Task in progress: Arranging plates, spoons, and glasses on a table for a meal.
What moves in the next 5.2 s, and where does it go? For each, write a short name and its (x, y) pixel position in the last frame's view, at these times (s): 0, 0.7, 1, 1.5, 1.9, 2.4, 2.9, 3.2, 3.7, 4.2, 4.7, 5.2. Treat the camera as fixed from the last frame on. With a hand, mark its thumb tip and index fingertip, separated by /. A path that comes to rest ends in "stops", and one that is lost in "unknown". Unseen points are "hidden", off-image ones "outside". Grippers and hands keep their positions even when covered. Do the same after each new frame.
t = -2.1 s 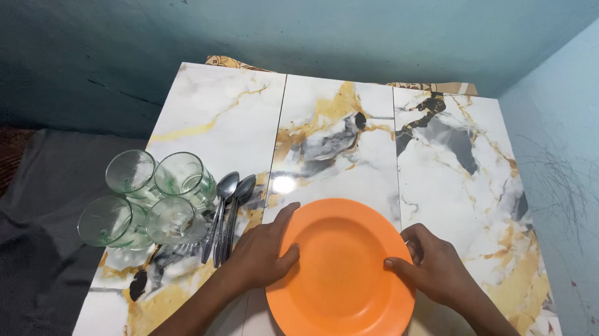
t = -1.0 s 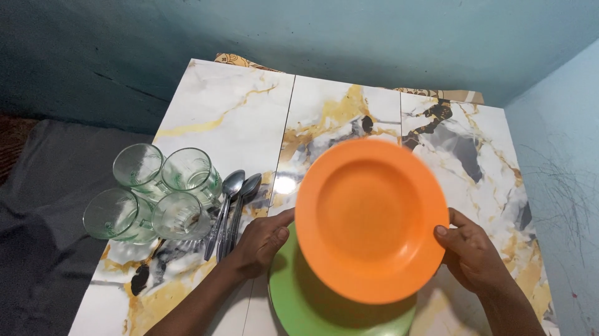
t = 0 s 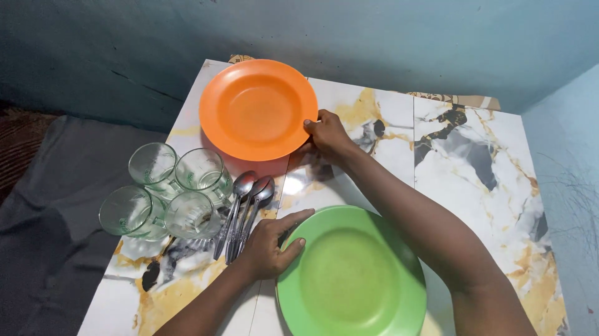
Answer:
light orange plate: (258, 110) (234, 115) (239, 114) stops
bright green plate: (351, 275) (351, 275) (351, 275) (370, 271) (409, 213) (434, 154) (364, 131) (359, 134) stops
dark orange plate: hidden hidden hidden (365, 270) (365, 270) (365, 270) (365, 270) (365, 270) (365, 270) (362, 267) (377, 263) (593, 137)
left hand: (299, 244)/(311, 211) (297, 244)/(310, 211) (294, 245)/(312, 211) (302, 241)/(310, 210) (302, 243)/(313, 209) (303, 243)/(314, 208) (300, 239)/(311, 210) (299, 238)/(311, 209) (295, 240)/(311, 209) (303, 241)/(311, 209) (299, 228)/(309, 207) (305, 238)/(313, 208)
right hand: (307, 118)/(303, 122) (279, 120)/(278, 128) (338, 184)/(346, 171) (393, 260)/(416, 250) (461, 224)/(461, 222) (467, 206)/(470, 190) (397, 162)/(400, 156) (393, 162)/(394, 157) (397, 201)/(400, 214) (397, 256)/(413, 254) (421, 246)/(419, 237) (549, 207)/(580, 166)

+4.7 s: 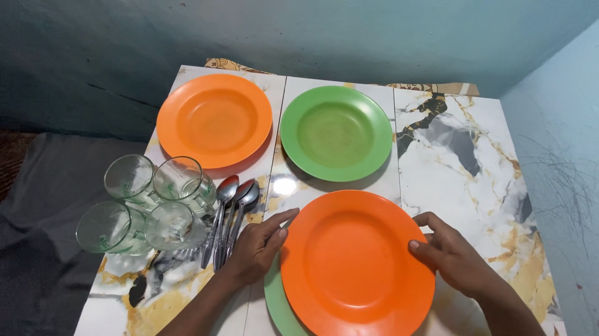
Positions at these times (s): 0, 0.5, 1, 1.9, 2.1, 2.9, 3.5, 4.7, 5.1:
dark orange plate: (358, 265) (555, 123) (518, 125) (467, 150) stops
pale green plate: (277, 303) (277, 303) (277, 303) (277, 303) (277, 303) (277, 303) (362, 265) (338, 278) (334, 284)
left hand: (285, 232)/(294, 211) (291, 243)/(297, 212) (291, 243)/(297, 211) (293, 244)/(298, 211) (293, 246)/(298, 213) (291, 246)/(298, 213) (278, 224)/(305, 228) (278, 261)/(283, 241) (275, 270)/(279, 249)
right hand: (410, 241)/(408, 231) (528, 194)/(556, 150) (521, 184)/(532, 156) (500, 187)/(488, 206) (468, 208)/(476, 240) (459, 216)/(488, 203) (424, 220)/(397, 232) (392, 266)/(389, 249) (389, 274)/(389, 259)

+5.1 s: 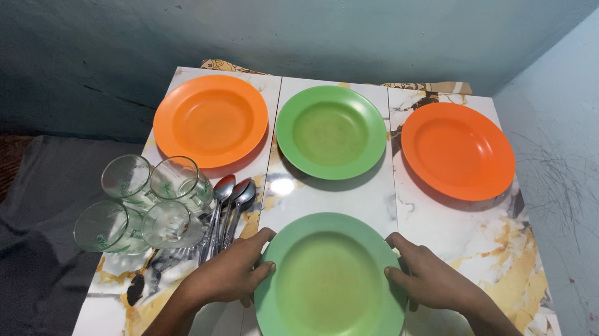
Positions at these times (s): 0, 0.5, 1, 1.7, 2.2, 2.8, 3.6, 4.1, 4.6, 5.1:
bunch of metal spoons: (225, 215) (225, 215) (225, 207) (240, 201) (306, 190) (309, 184) (311, 191) (315, 193) stops
metal spoon: hidden hidden hidden hidden hidden hidden (511, 139) (490, 135) (484, 135) (484, 135)
left hand: (272, 268)/(276, 248) (269, 254)/(260, 236) (236, 225)/(225, 206) (247, 221)/(242, 206) (313, 188)/(306, 178) (318, 183)/(314, 171) (318, 186)/(315, 175) (321, 187)/(315, 178) (325, 191)/(318, 186) (328, 193)/(316, 188)
right hand: (384, 271)/(384, 256) (375, 261)/(385, 249) (377, 254)/(390, 241) (382, 252)/(394, 236) (351, 229)/(357, 212) (337, 209)/(339, 217) (561, 113)/(547, 128) (526, 113)/(519, 124) (524, 107)/(540, 104) (337, 224)/(345, 229)

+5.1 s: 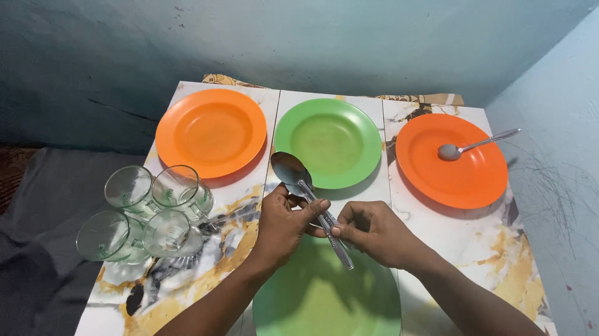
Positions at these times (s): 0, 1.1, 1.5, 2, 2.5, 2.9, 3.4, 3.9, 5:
metal spoon: hidden hidden hidden hidden hidden (321, 99) (261, 102) (245, 117) (250, 118)
metal spoon: hidden hidden hidden hidden hidden (305, 215) (302, 212) (303, 211) (368, 203)
left hand: (324, 201)/(313, 197) (318, 196)/(310, 190) (320, 197)/(311, 191) (311, 192)/(308, 190) (312, 189)/(306, 189) (312, 190)/(308, 197) (305, 188)/(304, 195) (305, 186)/(305, 197) (327, 203)/(333, 208)
right hand: (334, 232)/(341, 236) (387, 91)/(387, 108) (371, 106)/(375, 120) (355, 135)/(368, 138) (331, 227)/(342, 230) (348, 103)/(346, 107) (283, 78)/(282, 90) (267, 91)/(263, 102) (399, 204)/(394, 210)

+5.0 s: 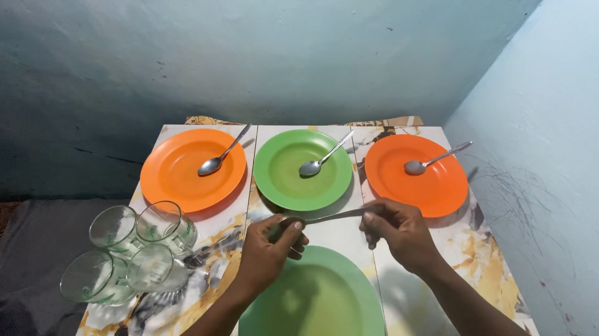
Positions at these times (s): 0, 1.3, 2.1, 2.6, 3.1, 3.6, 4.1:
metal spoon: (323, 219) (343, 270) (333, 281) stops
clear ribbed glass tumbler: (156, 270) (156, 270) (156, 270) (156, 264) (133, 283) (282, 235) (308, 228)
left hand: (298, 224)/(304, 229) (236, 201)/(240, 206) (153, 241)/(123, 215) (185, 278)/(145, 237) (175, 289)/(123, 234) (287, 245)/(268, 203) (308, 242)/(288, 199)
right hand: (364, 219)/(361, 225) (352, 243)/(358, 243) (366, 228)/(371, 202) (364, 230)/(369, 201) (370, 231)/(372, 201) (314, 273)/(315, 208) (321, 258)/(322, 208)

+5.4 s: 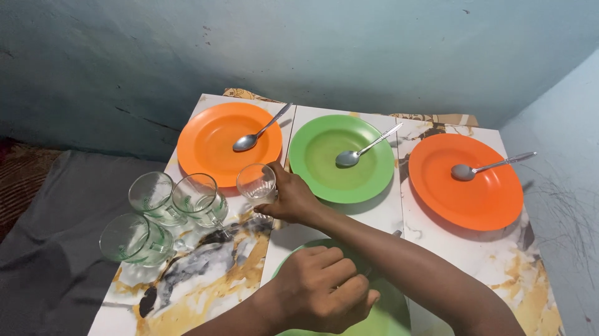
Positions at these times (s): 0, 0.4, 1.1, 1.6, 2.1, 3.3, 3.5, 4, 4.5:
green-printed glass mug: (200, 200) (200, 200) (199, 203) (286, 200) (333, 204) (407, 204) (403, 207) stops
left hand: (370, 292)/(348, 290) (369, 294)/(344, 295) (383, 315)/(349, 317) (310, 215)/(297, 185) (349, 243)/(328, 181) (339, 216)/(332, 203) (336, 219)/(331, 206) (333, 216)/(329, 204) (332, 214)/(327, 203)
right hand: (259, 210)/(266, 167) (253, 218)/(272, 155) (207, 219)/(209, 232) (302, 210)/(304, 222) (366, 219)/(369, 221) (436, 212)/(426, 220) (432, 217)/(420, 221) (362, 204)/(366, 190) (173, 218)/(189, 208)

